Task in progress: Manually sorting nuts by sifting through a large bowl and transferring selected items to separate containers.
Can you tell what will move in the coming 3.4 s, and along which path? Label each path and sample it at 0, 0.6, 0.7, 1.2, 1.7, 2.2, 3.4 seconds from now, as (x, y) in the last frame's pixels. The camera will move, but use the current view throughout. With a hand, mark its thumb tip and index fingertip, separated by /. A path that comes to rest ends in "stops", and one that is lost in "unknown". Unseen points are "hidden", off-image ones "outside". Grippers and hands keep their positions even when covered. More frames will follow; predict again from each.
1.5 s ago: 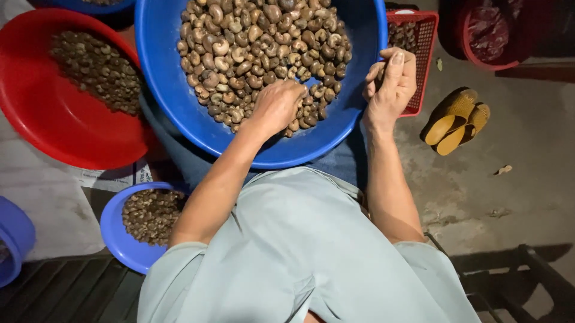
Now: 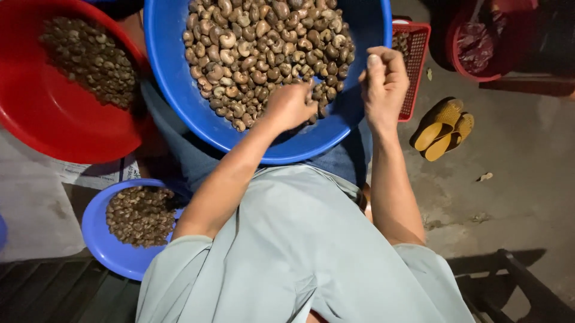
handful of brown cashew nuts: hidden hidden hidden (355, 68) (339, 72) hidden hidden
left hand: (308, 105)/(312, 83) (284, 79)/(287, 83) (285, 90)/(286, 88) (295, 107)/(300, 96) (299, 112)/(306, 97) (276, 53)/(284, 56) (288, 82)/(291, 82)
right hand: (373, 58)/(369, 53) (313, 95)/(317, 89) (306, 97)/(316, 90) (376, 58)/(356, 51) (347, 51)/(339, 68) (311, 84)/(313, 72) (307, 85)/(313, 84)

